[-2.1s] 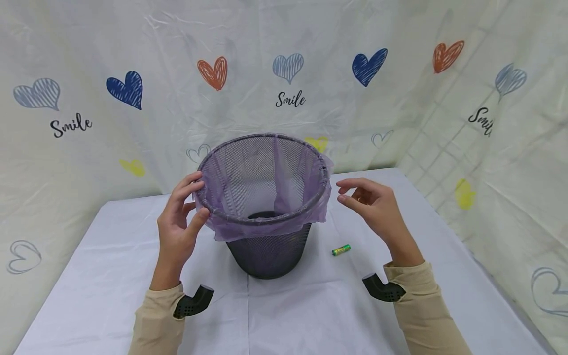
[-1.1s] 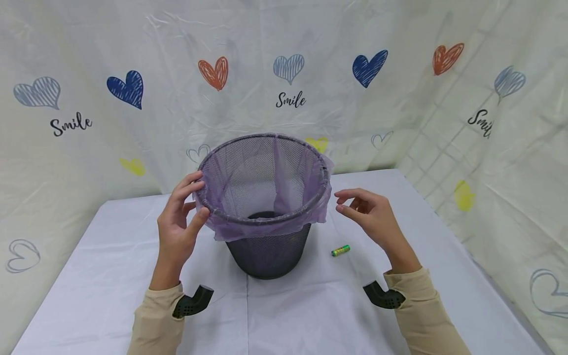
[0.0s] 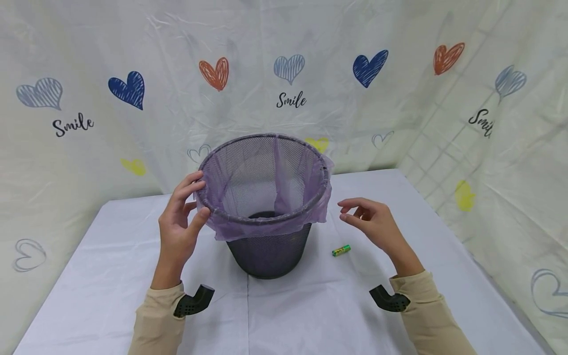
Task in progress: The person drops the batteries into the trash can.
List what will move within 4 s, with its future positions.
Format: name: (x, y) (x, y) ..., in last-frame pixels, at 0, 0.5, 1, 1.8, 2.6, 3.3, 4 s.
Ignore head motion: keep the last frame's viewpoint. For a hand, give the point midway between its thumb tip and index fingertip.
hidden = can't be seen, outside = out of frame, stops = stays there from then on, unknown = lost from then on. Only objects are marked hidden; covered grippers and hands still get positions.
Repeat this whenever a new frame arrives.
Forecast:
right hand: (348, 212) (353, 216) (350, 225) (350, 235) (350, 248) (352, 246) (350, 241)

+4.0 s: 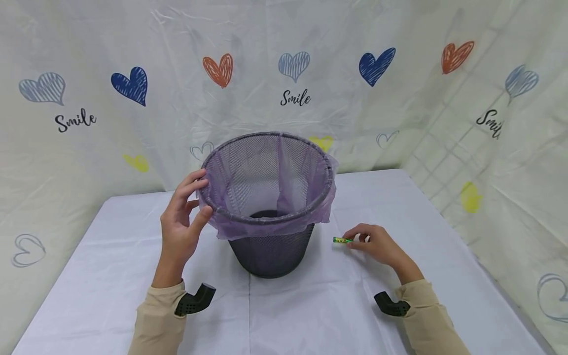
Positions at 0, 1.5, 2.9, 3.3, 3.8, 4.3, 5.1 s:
green and yellow battery: (343, 241) (353, 218) (351, 193) (346, 190) (339, 187) (331, 177) (315, 179)
right hand: (354, 242) (365, 222) (367, 200) (362, 196) (354, 193) (345, 182) (330, 180)

